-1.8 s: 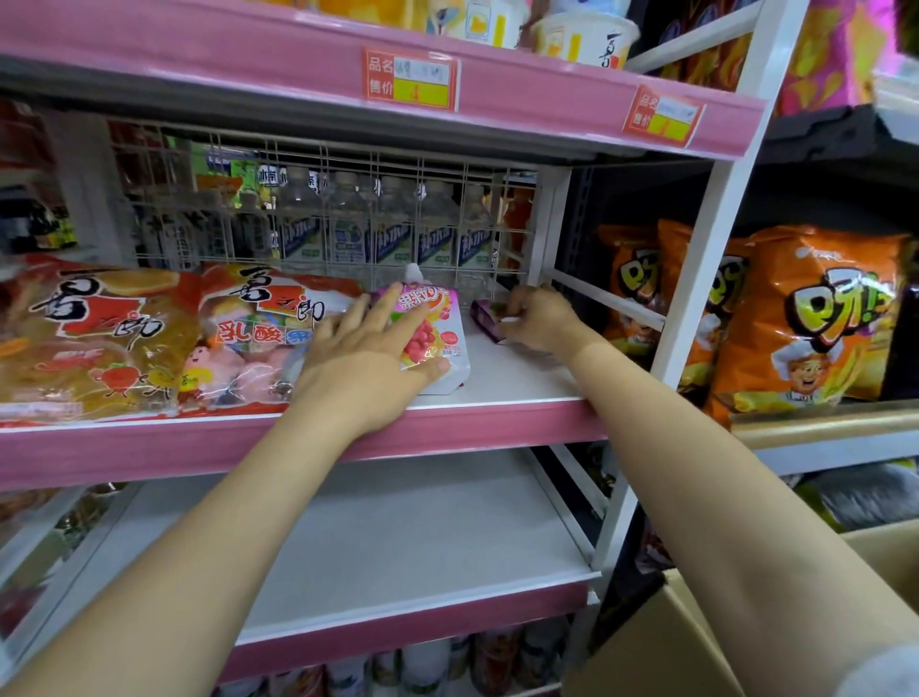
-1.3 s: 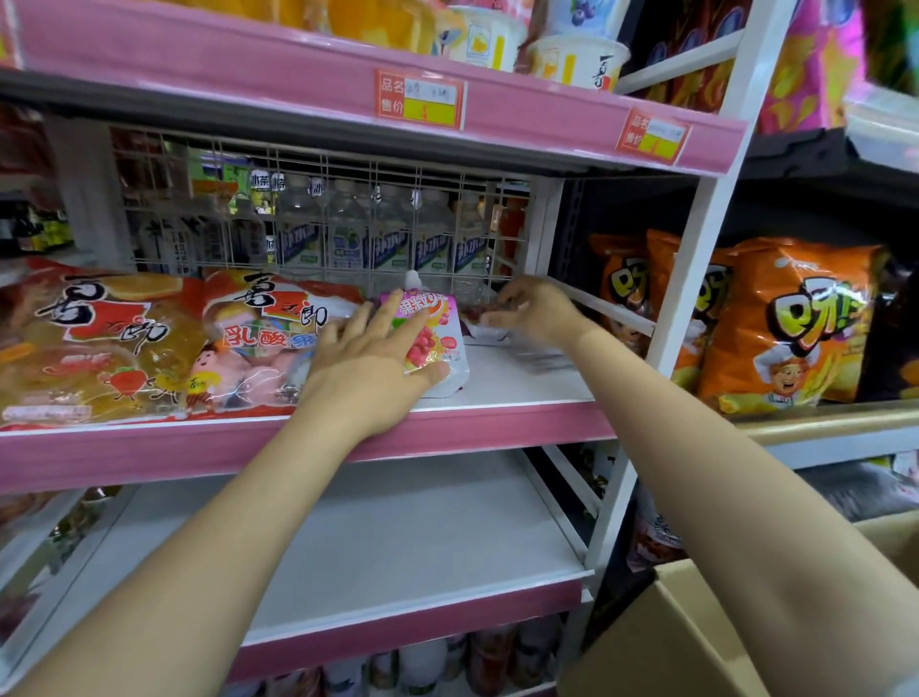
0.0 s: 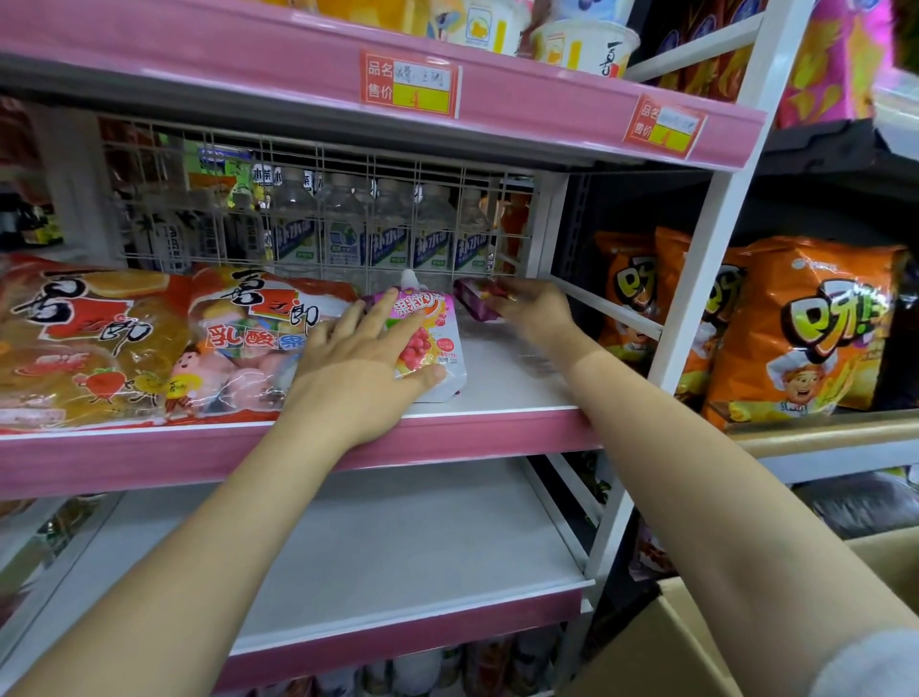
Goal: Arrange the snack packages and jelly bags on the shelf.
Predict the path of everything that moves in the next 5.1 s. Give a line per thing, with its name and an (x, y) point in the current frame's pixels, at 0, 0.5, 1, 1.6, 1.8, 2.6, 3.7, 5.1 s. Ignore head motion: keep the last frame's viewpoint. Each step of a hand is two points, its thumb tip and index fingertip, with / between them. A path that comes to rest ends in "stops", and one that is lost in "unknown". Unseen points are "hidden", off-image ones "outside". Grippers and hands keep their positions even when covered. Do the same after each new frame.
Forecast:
pink spouted jelly pouch: (482, 299) (510, 357) (517, 341) (481, 288) (454, 288) (505, 285) (425, 339) (424, 348)
pink spouted jelly pouch: (425, 339) (426, 341) (426, 342) (429, 385) (429, 385) (421, 342) hidden (379, 313)
left hand: (443, 358)/(426, 298) (445, 364)/(428, 301) (430, 369)/(422, 316) (440, 288)/(444, 320) (442, 277)/(453, 297) (413, 374)/(410, 331) (436, 409)/(420, 296) (400, 383)/(383, 300)
right hand: (485, 305)/(495, 289) (515, 357)/(518, 338) (513, 339)/(537, 322) (499, 294)/(463, 290) (479, 284)/(442, 288) (492, 322)/(523, 273) (436, 313)/(461, 328) (406, 311)/(454, 283)

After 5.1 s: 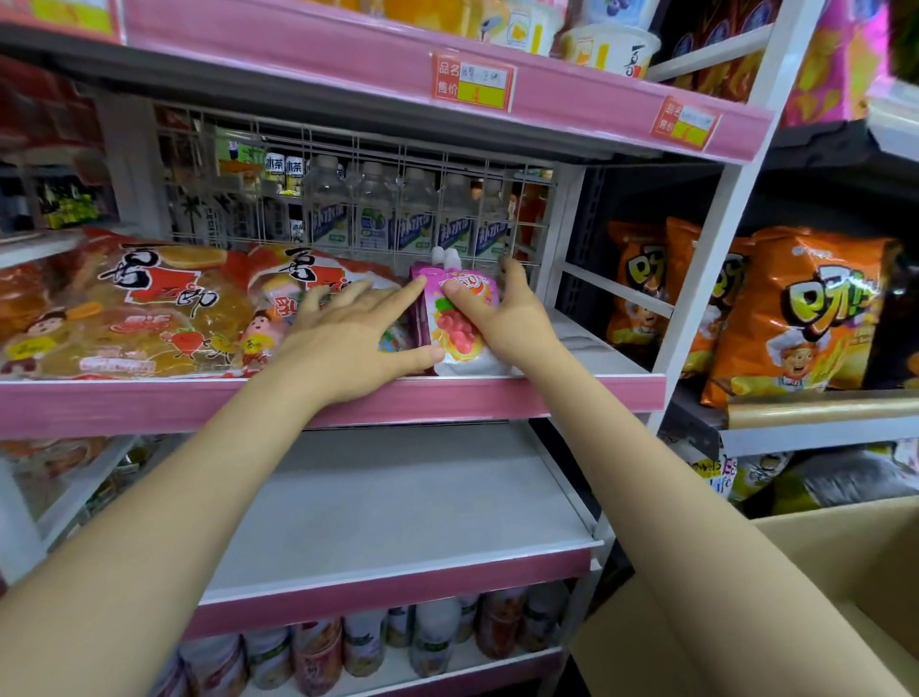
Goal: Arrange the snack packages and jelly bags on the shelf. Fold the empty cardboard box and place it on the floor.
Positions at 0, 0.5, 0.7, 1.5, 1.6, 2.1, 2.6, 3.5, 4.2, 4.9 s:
pink spouted jelly pouch: (461, 319) (435, 312) (435, 314) (470, 312) (470, 312) (455, 318) (460, 308) (477, 327) stops
red bag of pastel jellies: (319, 305) (334, 311) (333, 311) (323, 307) (325, 307) (346, 311) (346, 326) (352, 353) stops
empty cardboard box: (797, 611) (797, 611) (797, 611) (797, 611) (797, 611) (797, 611) (797, 611) (797, 611) outside outside
left hand: (442, 348)/(424, 276) (377, 318)/(364, 277) (365, 318)/(366, 287) (242, 327)/(229, 274) (238, 317)/(227, 274) (406, 310)/(393, 273) (409, 331)/(384, 289) outside/(769, 656) (823, 653)/(728, 657) unknown
right hand: (444, 286)/(484, 264) (417, 319)/(424, 259) (417, 316)/(424, 262) (280, 322)/(293, 279) (273, 323)/(287, 278) (440, 305)/(446, 266) (436, 321)/(453, 283) outside (781, 533)/(780, 524) (717, 536)/(763, 570)

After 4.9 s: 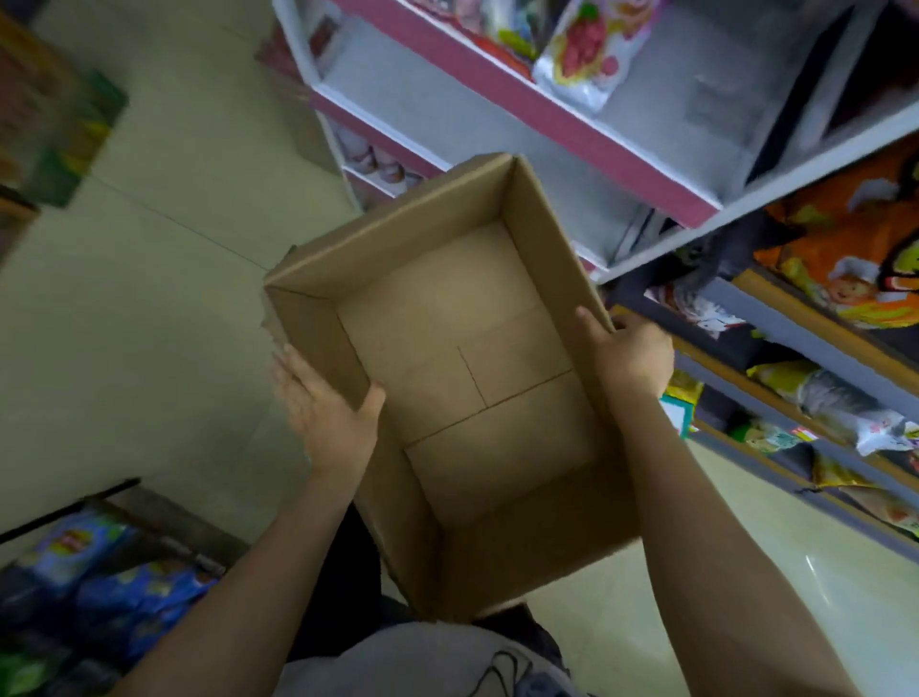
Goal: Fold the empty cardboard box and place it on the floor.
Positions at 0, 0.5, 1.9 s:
empty cardboard box: (467, 381) (80, 230) outside
left hand: (380, 381)/(285, 352) outside outside
right hand: (580, 304)/(600, 336) (162, 117)/(225, 133) outside

